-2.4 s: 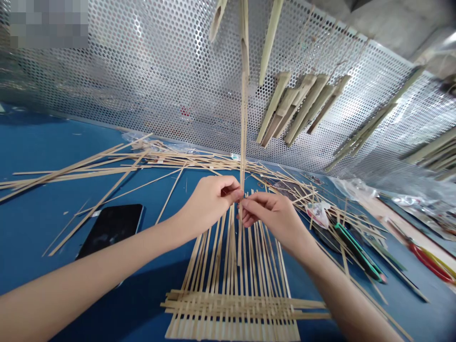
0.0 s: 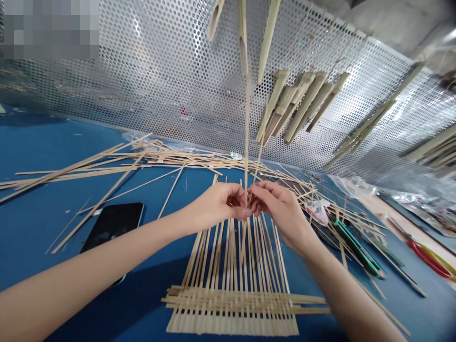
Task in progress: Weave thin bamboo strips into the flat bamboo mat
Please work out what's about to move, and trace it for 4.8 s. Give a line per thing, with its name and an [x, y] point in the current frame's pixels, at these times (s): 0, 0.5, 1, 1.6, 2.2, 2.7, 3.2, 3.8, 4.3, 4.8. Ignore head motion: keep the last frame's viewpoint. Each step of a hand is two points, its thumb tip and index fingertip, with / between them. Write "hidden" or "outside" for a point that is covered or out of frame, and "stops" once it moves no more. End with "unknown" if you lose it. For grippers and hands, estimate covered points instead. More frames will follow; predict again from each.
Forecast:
thin partly split bamboo strip: [247, 166] [270, 159] [261, 155] [266, 149] [262, 137] [251, 137] [245, 147] [262, 147] [268, 152] [261, 147]
left hand: [252, 215]/[245, 209] [251, 204]/[250, 205] [248, 197]/[250, 203] [246, 199]/[249, 208] [249, 187]/[252, 193] [250, 191]/[253, 194] [248, 199]/[253, 206] [248, 200]/[248, 215] [248, 202]/[248, 215] [246, 203]/[244, 217]
right hand: [250, 188]/[251, 197] [256, 184]/[257, 186] [250, 194]/[249, 197] [250, 197]/[248, 199] [247, 197]/[250, 196] [247, 198]/[249, 201] stops

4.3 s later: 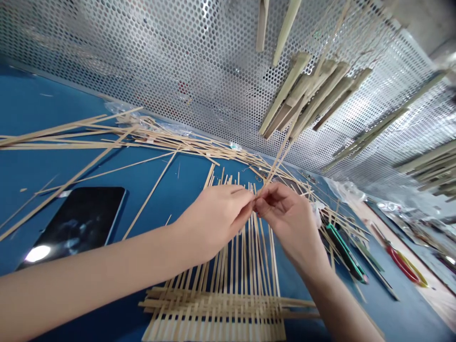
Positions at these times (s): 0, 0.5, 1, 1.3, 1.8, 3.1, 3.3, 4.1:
thin partly split bamboo strip: [284, 144] [275, 138] [287, 142] [273, 140] [264, 140] [271, 138] [268, 140] [280, 122]
left hand: [252, 202]/[250, 216] [249, 202]/[245, 218] [249, 205]/[245, 222] [247, 203]/[242, 225] [245, 203]/[245, 225] [242, 204]/[240, 226] [242, 205]/[241, 226] [249, 197]/[251, 209]
right hand: [255, 200]/[259, 202] [252, 198]/[256, 200] [252, 202]/[255, 203] [251, 201]/[255, 205] [249, 198]/[254, 202] [247, 205]/[251, 204] [246, 205]/[251, 205] [250, 198]/[256, 196]

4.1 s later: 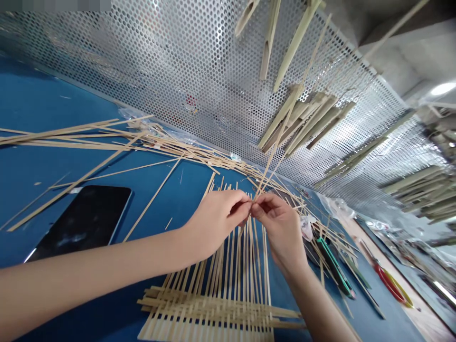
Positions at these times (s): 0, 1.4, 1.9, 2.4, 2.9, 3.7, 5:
thin partly split bamboo strip: [278, 143] [265, 145] [97, 68] [64, 280] hidden hidden hidden
left hand: [249, 204]/[250, 216] [257, 220]/[247, 228] [279, 207]/[279, 212] unknown
right hand: [250, 205]/[255, 204] [256, 194]/[255, 197] [273, 220]/[270, 217] unknown

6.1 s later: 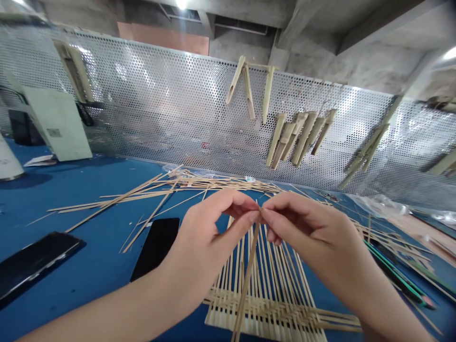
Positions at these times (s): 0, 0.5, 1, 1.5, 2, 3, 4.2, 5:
thin partly split bamboo strip: [245, 285] [250, 281] [250, 274] [261, 267] [264, 266] [262, 267] [273, 264] [269, 269]
left hand: [255, 212]/[258, 215] [269, 232]/[262, 234] [249, 193]/[249, 199] [254, 209]/[261, 217] [254, 209]/[260, 224] [243, 222]/[250, 247] [260, 226]/[280, 238] [253, 234]/[262, 259]
right hand: [263, 212]/[262, 227] [271, 191]/[268, 201] [244, 238]/[249, 256] [253, 231]/[260, 256] [258, 239]/[254, 244] [266, 246]/[264, 270] [270, 247]/[281, 276] [271, 255]/[266, 281]

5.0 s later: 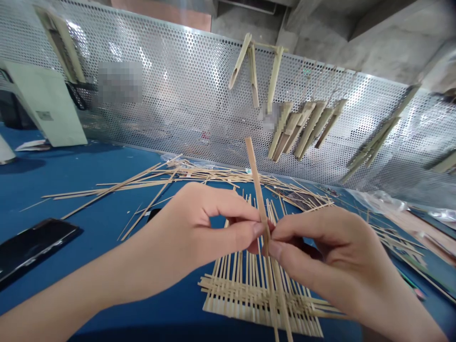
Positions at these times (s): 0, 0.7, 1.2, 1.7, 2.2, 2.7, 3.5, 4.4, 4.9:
thin partly split bamboo strip: [272, 266] [269, 265] [267, 260] [265, 247] [267, 258] [273, 257] [280, 248] [280, 252] [270, 255]
left hand: [257, 228]/[265, 256] [248, 226]/[252, 258] [264, 221]/[271, 242] [263, 220]/[262, 232] [262, 221]/[249, 243] [262, 218]/[258, 237] [256, 197]/[250, 217] [261, 203]/[264, 220] [262, 205]/[262, 228]
right hand: [274, 251]/[269, 278] [273, 250]/[280, 272] [269, 234]/[278, 269] [268, 230]/[272, 263] [266, 225]/[260, 227] [265, 220]/[262, 217] [263, 224]/[261, 229] [265, 218]/[257, 232] [265, 229]/[259, 254]

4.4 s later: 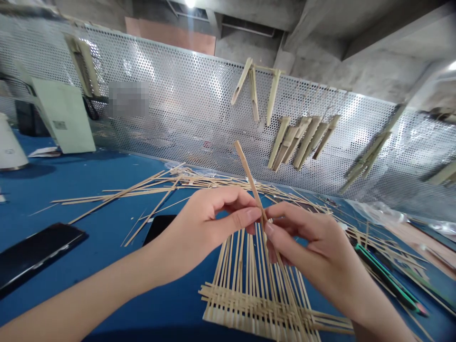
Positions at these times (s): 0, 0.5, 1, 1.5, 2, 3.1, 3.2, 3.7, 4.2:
thin partly split bamboo strip: [278, 255] [269, 256] [267, 256] [260, 259] [253, 245] [264, 258] stops
left hand: [261, 210]/[264, 225] [262, 211]/[262, 232] [261, 222]/[265, 230] [256, 216]/[261, 215] [255, 219]/[254, 221] [254, 219]/[259, 231] [257, 221]/[263, 229] [260, 223]/[269, 236] [256, 229]/[264, 243]
right hand: [265, 224]/[258, 237] [265, 234]/[260, 256] [264, 237]/[262, 267] [253, 229]/[253, 247] [251, 228]/[257, 252] [258, 233]/[259, 259] [259, 235]/[265, 262] [261, 241]/[256, 266] [264, 248]/[259, 276]

